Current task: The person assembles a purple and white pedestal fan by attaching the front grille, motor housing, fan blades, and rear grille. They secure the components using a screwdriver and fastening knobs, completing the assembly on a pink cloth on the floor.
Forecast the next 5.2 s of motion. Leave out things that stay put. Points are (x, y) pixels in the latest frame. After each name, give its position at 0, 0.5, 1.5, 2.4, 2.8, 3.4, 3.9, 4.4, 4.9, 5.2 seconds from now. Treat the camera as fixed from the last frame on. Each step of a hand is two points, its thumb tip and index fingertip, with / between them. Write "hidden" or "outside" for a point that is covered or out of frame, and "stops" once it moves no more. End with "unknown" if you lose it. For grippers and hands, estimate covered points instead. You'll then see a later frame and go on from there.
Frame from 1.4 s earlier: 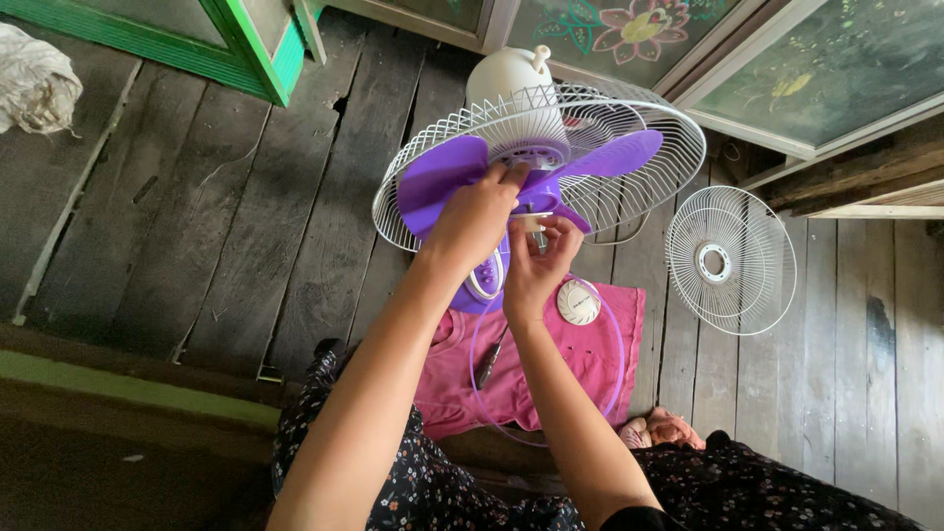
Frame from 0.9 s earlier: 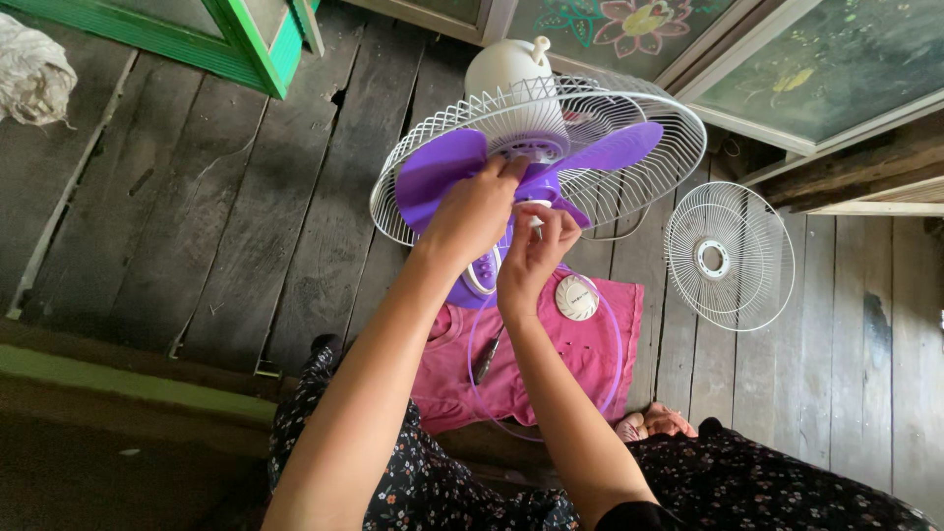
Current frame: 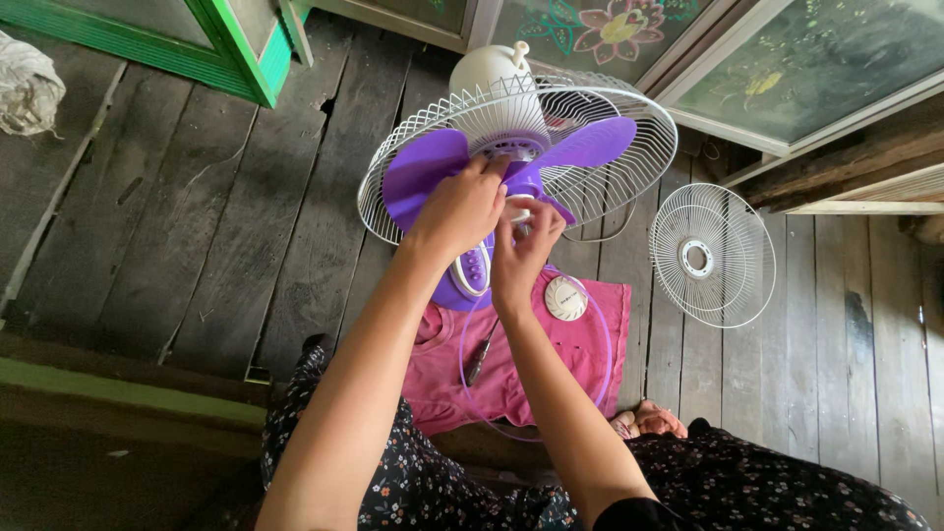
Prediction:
left hand: (503, 186)/(502, 157) (507, 192)/(502, 156) (491, 197)/(497, 155) (500, 198)/(499, 155) (490, 196)/(498, 155) (485, 203)/(497, 153) (487, 202)/(496, 155) (491, 201)/(496, 154) stops
right hand: (505, 212)/(520, 207) (506, 212)/(522, 202) (516, 215)/(530, 203) (523, 212)/(527, 206) (532, 221)/(540, 213) (514, 224)/(528, 209) (517, 224)/(533, 207) (529, 220)/(540, 208) (503, 205)/(518, 197) (536, 209)/(530, 208)

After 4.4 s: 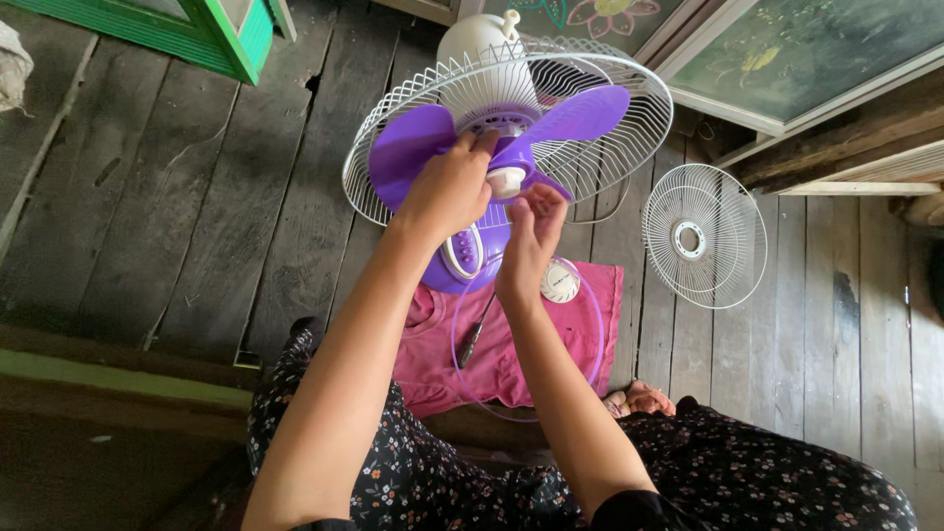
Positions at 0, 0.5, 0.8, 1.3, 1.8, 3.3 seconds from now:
right hand: (523, 202)/(534, 189) (497, 186)/(512, 178) (530, 190)/(524, 190) (505, 196)/(520, 181) (501, 187)/(521, 180) (513, 184)/(518, 181)

